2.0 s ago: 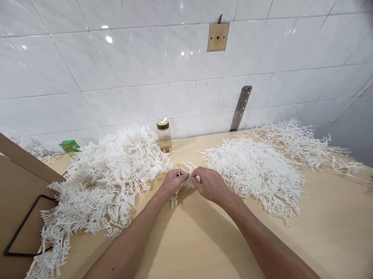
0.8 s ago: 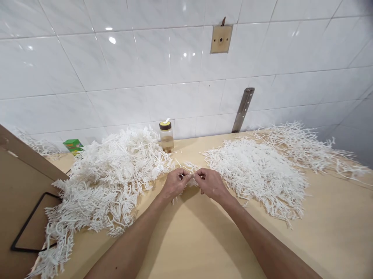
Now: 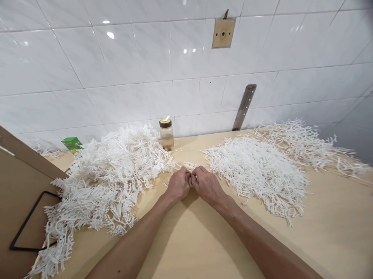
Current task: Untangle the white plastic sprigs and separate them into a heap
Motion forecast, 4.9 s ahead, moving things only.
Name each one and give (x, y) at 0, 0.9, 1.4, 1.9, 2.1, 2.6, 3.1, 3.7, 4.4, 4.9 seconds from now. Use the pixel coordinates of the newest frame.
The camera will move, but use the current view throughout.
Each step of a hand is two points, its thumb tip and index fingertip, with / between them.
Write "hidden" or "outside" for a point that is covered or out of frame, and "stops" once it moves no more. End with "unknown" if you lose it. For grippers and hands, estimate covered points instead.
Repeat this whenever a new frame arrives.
tangled bunch of white plastic sprigs: (189, 178) (180, 184) (182, 182) (183, 183) (183, 183) (184, 183) (184, 182) (188, 179) (182, 185) (180, 183)
right hand: (195, 175)/(194, 178) (225, 160)/(224, 160) (195, 173)/(192, 177) (194, 176)/(195, 179) (195, 177)/(194, 180) (197, 173)/(197, 177) (195, 174)/(194, 177) (195, 170)/(194, 175) (205, 167)/(204, 169) (199, 168)/(195, 169)

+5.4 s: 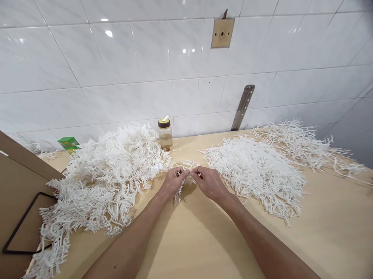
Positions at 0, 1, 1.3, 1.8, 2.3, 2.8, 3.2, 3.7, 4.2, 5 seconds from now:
tangled bunch of white plastic sprigs: (181, 185) (184, 188) (182, 187) (181, 185) (184, 187) (179, 183) (180, 178) (185, 176) (186, 181) (188, 172)
left hand: (191, 171)/(186, 178) (191, 172)/(188, 179) (190, 169)/(189, 178) (189, 168)/(188, 177) (192, 170)/(189, 178) (185, 165)/(188, 169) (178, 159)/(179, 172) (185, 164)/(184, 176) (188, 166)/(186, 176) (184, 166)/(179, 172)
right hand: (193, 173)/(192, 178) (212, 164)/(212, 167) (226, 159)/(223, 155) (193, 172)/(191, 173) (199, 169)/(197, 172) (229, 158)/(231, 153) (195, 168)/(194, 170) (190, 172)/(191, 174) (187, 174)/(191, 181) (196, 168)/(199, 175)

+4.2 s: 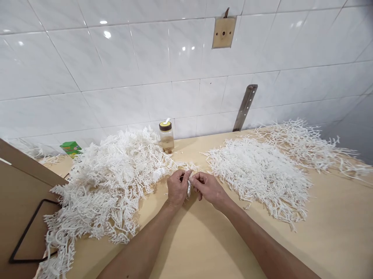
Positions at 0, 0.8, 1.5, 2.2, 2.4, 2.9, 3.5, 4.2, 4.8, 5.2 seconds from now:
tangled bunch of white plastic sprigs: (189, 186) (191, 176) (190, 176) (191, 179) (191, 178) (192, 181) (193, 182) (192, 184) (194, 185) (193, 182)
left hand: (190, 171)/(189, 180) (187, 170)/(182, 176) (188, 172)/(184, 174) (190, 172)/(185, 177) (189, 173)/(184, 177) (193, 175)/(186, 181) (195, 175)/(186, 185) (198, 179)/(187, 186) (197, 179)/(188, 186) (195, 176)/(188, 184)
right hand: (190, 178)/(194, 185) (199, 172)/(202, 179) (197, 172)/(199, 177) (199, 174)/(199, 178) (199, 175)/(200, 179) (199, 176)/(200, 179) (198, 176)/(198, 176) (197, 179)/(195, 179) (215, 168)/(212, 171) (199, 174)/(196, 175)

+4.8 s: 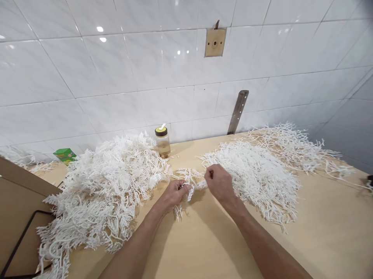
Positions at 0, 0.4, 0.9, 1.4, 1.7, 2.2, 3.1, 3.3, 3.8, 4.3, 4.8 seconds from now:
right hand: (210, 173)/(208, 176) (195, 180)/(192, 180) (192, 182)/(192, 187) (195, 182)/(193, 186) (202, 177)/(200, 182) (197, 178)/(195, 179) (191, 183)/(194, 189) (193, 182)/(194, 188) (194, 183)/(193, 189) (219, 168)/(219, 168) (192, 182)/(188, 183)

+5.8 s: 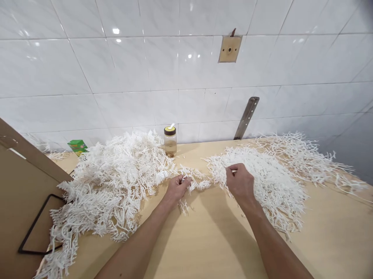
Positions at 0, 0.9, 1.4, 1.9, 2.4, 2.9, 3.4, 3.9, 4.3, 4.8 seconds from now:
right hand: (228, 170)/(229, 170) (196, 184)/(194, 185) (192, 190)/(193, 194) (223, 168)/(225, 170) (197, 182)/(195, 182) (198, 183)/(195, 184) (196, 186)/(192, 183) (195, 183)/(194, 186) stops

